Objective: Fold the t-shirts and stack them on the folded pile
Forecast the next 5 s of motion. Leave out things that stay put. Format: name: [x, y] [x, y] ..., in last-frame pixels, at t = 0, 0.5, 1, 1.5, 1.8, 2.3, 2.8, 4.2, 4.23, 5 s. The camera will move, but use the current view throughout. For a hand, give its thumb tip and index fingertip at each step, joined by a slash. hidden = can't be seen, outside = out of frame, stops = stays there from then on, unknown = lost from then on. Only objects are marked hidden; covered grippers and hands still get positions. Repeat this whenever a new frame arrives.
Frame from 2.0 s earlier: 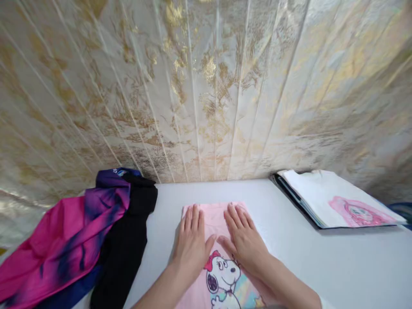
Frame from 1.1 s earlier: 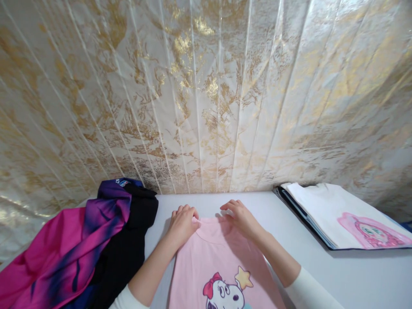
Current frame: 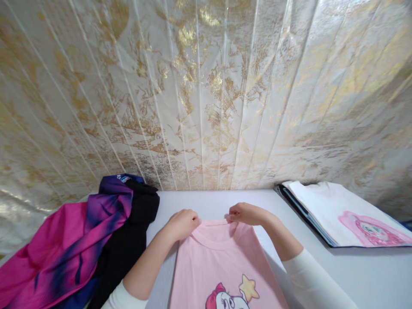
pink Snoopy t-shirt: [221, 274] [222, 276] [223, 276] [230, 276] [214, 270] [213, 269] [232, 270] [222, 276] stops
left hand: [197, 221]/[194, 232] [205, 226]/[194, 232] [206, 230]/[198, 234] [226, 243]/[228, 231] [255, 293]/[256, 258] [252, 289]/[257, 261] [222, 286]/[231, 261] [208, 279]/[198, 237] [209, 280]/[198, 237] [210, 267]/[201, 237]
right hand: [229, 219]/[232, 224] [231, 228]/[233, 229] [235, 228]/[240, 230] [233, 225]/[235, 229] [234, 221]/[235, 226] [234, 219]/[235, 224] [198, 220]/[203, 227] [236, 245]/[226, 228] [236, 249]/[227, 229] [226, 298]/[231, 253]

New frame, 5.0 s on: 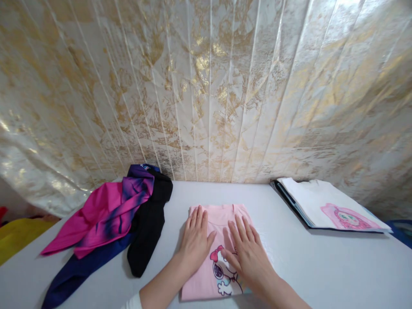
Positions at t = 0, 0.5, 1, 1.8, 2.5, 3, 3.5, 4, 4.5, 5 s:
pink Snoopy t-shirt: [220, 251] [220, 251] [220, 251] [220, 251] [220, 251] [224, 247] [232, 258] [327, 193] [331, 202] [329, 206]
left hand: [212, 232]/[206, 213] [219, 225]/[214, 208] [212, 251]/[209, 228] [212, 260]/[212, 237] [209, 229]/[201, 211] [190, 244]/[189, 247] [201, 253]/[203, 235] [303, 192]/[297, 175] [315, 200]/[309, 196] [308, 211]/[307, 198]
right hand: [223, 251]/[228, 225] [223, 258]/[228, 230] [228, 241]/[233, 221] [223, 260]/[228, 233] [228, 225]/[232, 209] [252, 231]/[251, 232] [263, 242]/[253, 223] unknown

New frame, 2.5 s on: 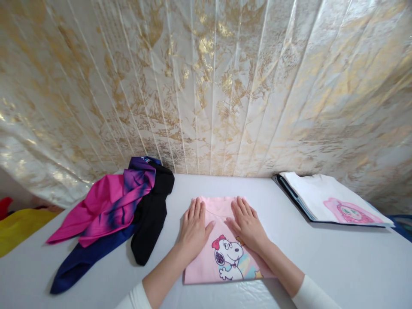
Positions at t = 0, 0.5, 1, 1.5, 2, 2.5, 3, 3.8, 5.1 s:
pink Snoopy t-shirt: [223, 238] [224, 238] [232, 249] [331, 187] [333, 196] [330, 199] [330, 194] [333, 194] [326, 195]
left hand: [210, 221]/[202, 203] [192, 235]/[191, 238] [202, 244]/[205, 227] [307, 186]/[302, 168] [317, 194]/[311, 190] [309, 204]/[309, 191] [343, 232]/[326, 207] [340, 237]/[329, 212] [346, 233]/[327, 209]
right hand: [229, 217]/[233, 202] [253, 223]/[252, 224] [265, 234]/[255, 215] unknown

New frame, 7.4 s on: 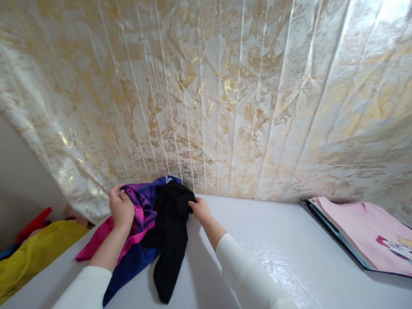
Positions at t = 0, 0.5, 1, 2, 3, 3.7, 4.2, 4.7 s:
black t-shirt: [173, 227] [248, 255] [252, 263] [240, 273] [248, 265] [253, 281] [252, 287] [246, 272]
left hand: [128, 188]/[130, 181] [140, 194]/[144, 189] [213, 238]/[211, 228] [200, 227]/[196, 235] [217, 257]/[226, 246] outside [185, 296]/[193, 296] outside
right hand: [188, 195]/[190, 192] [298, 226]/[300, 233] [271, 258]/[265, 243] [309, 225]/[298, 214] [320, 281]/[285, 266] outside/[349, 305] outside [340, 297]/[325, 272]

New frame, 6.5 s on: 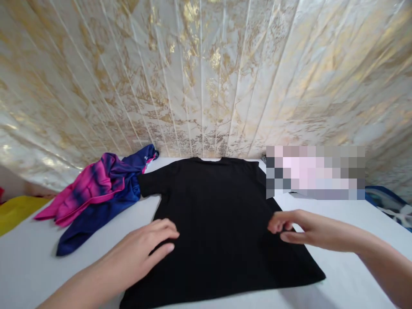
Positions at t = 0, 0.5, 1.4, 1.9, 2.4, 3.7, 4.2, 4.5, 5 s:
black t-shirt: [216, 227] [216, 227] [211, 202] [210, 194] [212, 196] [202, 190] stops
left hand: [171, 250]/[179, 241] [187, 223]/[193, 205] [197, 160]/[195, 156] [192, 160]/[191, 160] unknown
right hand: [277, 238]/[267, 235] [225, 215]/[219, 197] [232, 159]/[229, 159] [229, 159]/[229, 160] [235, 161]/[232, 160] [227, 186]/[227, 174] [234, 201]/[233, 185] stops

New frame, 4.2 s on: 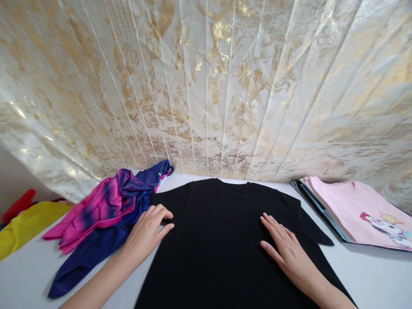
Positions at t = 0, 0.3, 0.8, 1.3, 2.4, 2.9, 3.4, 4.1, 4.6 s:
black t-shirt: [225, 246] [225, 246] [225, 246] [225, 246] [225, 246] [225, 246] [225, 246] [234, 241] [239, 247]
left hand: [171, 223]/[171, 223] [172, 221]/[171, 224] [142, 207]/[138, 211] [167, 219]/[166, 225] unknown
right hand: [262, 245]/[259, 220] [263, 245]/[260, 220] [263, 246]/[260, 221] [263, 246]/[260, 220] [269, 237]/[263, 217] [252, 198]/[245, 191] [263, 195]/[261, 185] [289, 193]/[291, 192] [261, 219]/[261, 204]

